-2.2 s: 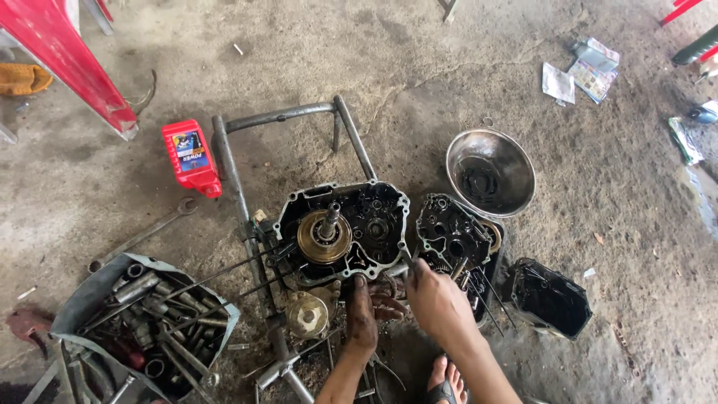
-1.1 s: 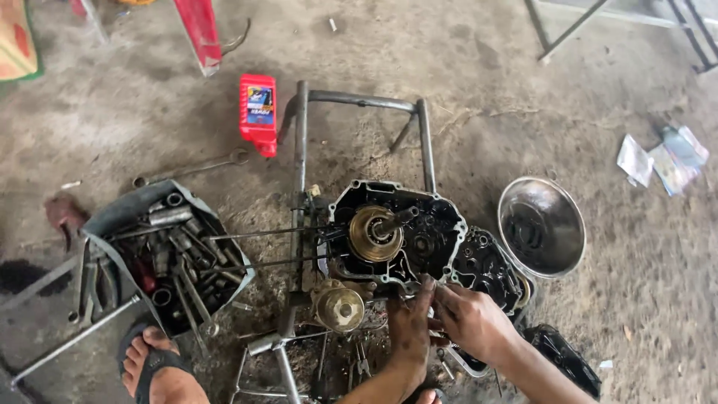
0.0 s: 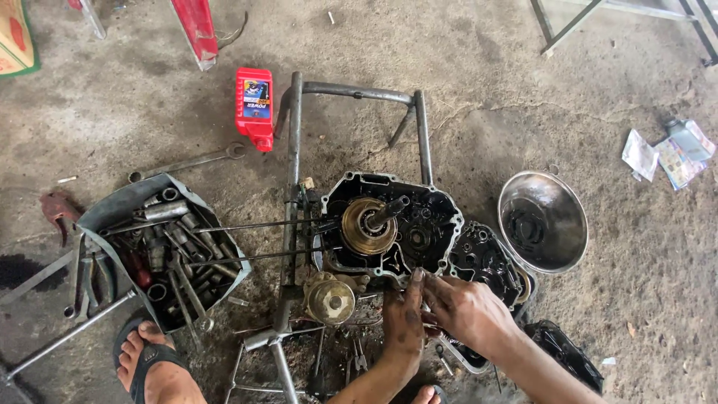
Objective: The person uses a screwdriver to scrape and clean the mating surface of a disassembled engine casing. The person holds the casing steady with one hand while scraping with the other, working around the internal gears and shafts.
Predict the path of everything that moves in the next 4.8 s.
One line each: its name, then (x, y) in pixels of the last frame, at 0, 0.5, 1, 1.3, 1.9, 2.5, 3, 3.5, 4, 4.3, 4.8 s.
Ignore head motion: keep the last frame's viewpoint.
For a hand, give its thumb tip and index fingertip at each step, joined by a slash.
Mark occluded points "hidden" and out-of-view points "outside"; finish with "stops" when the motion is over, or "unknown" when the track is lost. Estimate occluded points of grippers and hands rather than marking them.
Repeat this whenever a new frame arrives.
flat-bladed scraper with blue handle: (430, 294) (444, 307) (422, 332) (420, 332) (411, 332) stops
left hand: (412, 273)/(428, 293) (427, 280)/(408, 295) (409, 291)/(431, 292) (406, 290)/(429, 299) (404, 286)/(430, 299) (398, 288)/(423, 297) (402, 292)/(416, 305) (410, 296)/(432, 306) (400, 292)/(411, 308) (400, 292)/(410, 310) (404, 292)/(432, 306)
right hand: (428, 300)/(428, 284) (437, 305)/(438, 278) (420, 318)/(421, 303) (411, 311)/(408, 317) (407, 310)/(406, 309) (403, 308)/(400, 313) (404, 313)/(402, 317) (406, 314)/(401, 318) (403, 310)/(398, 309) (404, 303)/(399, 306) (402, 310)/(397, 313)

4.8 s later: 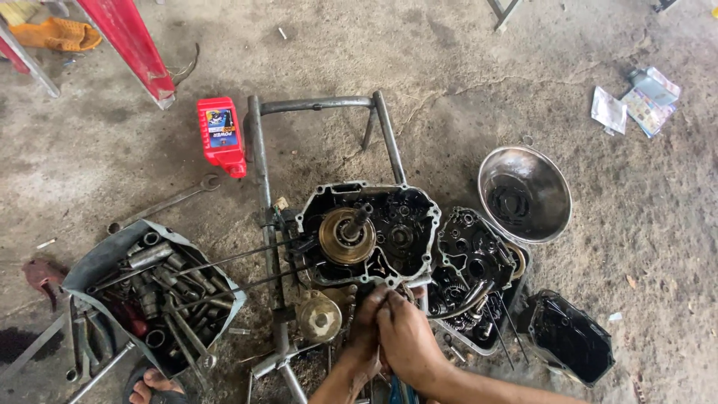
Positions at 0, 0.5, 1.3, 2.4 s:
flat-bladed scraper with blue handle: (394, 331) (399, 329) (437, 301) (416, 280)
left hand: (383, 288)/(412, 296) (371, 289)/(393, 298) (389, 295)/(389, 283) (385, 293)/(392, 286)
right hand: (381, 307)/(379, 309) (376, 306)/(380, 311) (436, 322)/(414, 277) (419, 288)/(381, 267)

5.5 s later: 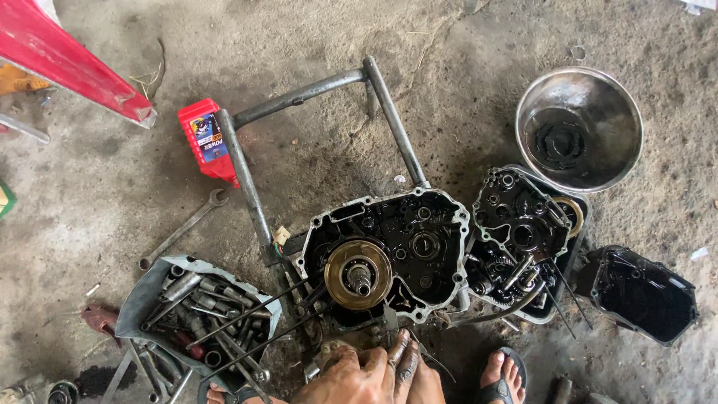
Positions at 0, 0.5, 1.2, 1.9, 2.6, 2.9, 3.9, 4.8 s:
flat-bladed scraper with blue handle: (392, 330) (391, 332) (389, 345) (398, 331) (397, 331) (395, 334) (396, 324) (381, 326)
left hand: (374, 377)/(389, 345) (378, 378)/(404, 350) (386, 386)/(409, 352) (386, 395)/(410, 354) (384, 398)/(407, 356) (383, 400)/(407, 356) outside/(408, 365) (377, 388)/(399, 343)
right hand: (413, 376)/(398, 365) (412, 351)/(399, 344) (404, 363)/(399, 337) (398, 370)/(410, 330) (396, 372)/(408, 323) (395, 377)/(408, 326) (400, 368)/(402, 326) (386, 365)/(385, 332)

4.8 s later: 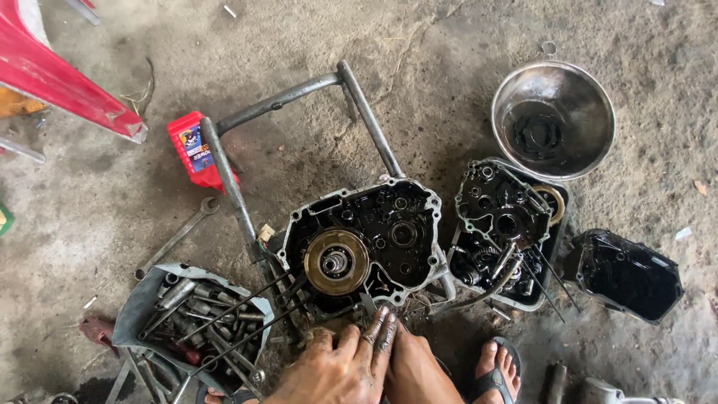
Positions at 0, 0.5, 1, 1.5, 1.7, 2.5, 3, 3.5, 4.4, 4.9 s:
flat-bladed scraper with blue handle: (371, 312) (375, 312) (369, 317) (369, 317) (374, 316) (376, 317) (377, 319) (378, 321) (407, 343) (401, 337)
left hand: (364, 364)/(383, 321) (368, 363)/(386, 328) (362, 363)/(381, 325) (365, 368)/(385, 331) (369, 370)/(387, 333) (372, 375)/(388, 339) (372, 374)/(386, 335) (371, 381)/(387, 342) (362, 397)/(365, 359) (329, 327)/(335, 307)
right hand: (377, 349)/(376, 318) (381, 355)/(386, 313) (379, 356)/(377, 320) (379, 358)/(381, 320) (383, 341)/(388, 319) (377, 358)/(382, 322) (374, 356)/(378, 318) (372, 364)/(379, 311) (386, 346)/(388, 341) (384, 345)/(396, 342)

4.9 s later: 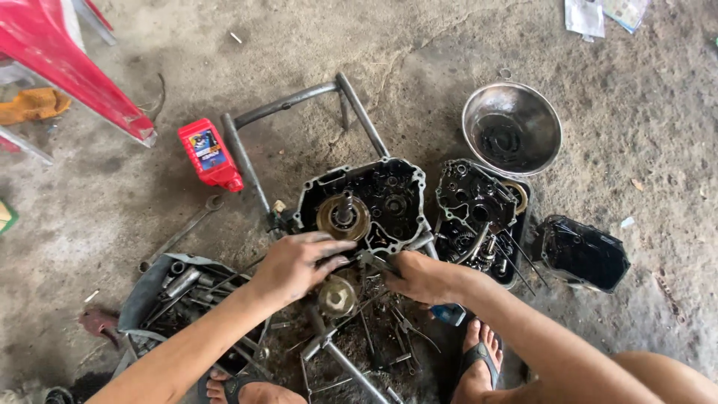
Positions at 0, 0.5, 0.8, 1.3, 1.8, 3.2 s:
flat-bladed scraper with blue handle: (402, 278) (393, 278) (394, 293) (401, 297) (374, 293) (376, 291)
left hand: (344, 260)/(348, 246) (352, 253)/(357, 250) (340, 274)/(344, 266) (308, 344)/(312, 329) (332, 260)/(332, 251) (335, 263)/(336, 248)
right hand: (388, 284)/(397, 285) (392, 288)/(395, 280) (394, 311)/(400, 291) (399, 308)/(408, 301) (371, 304)/(369, 296) (374, 306)/(378, 292)

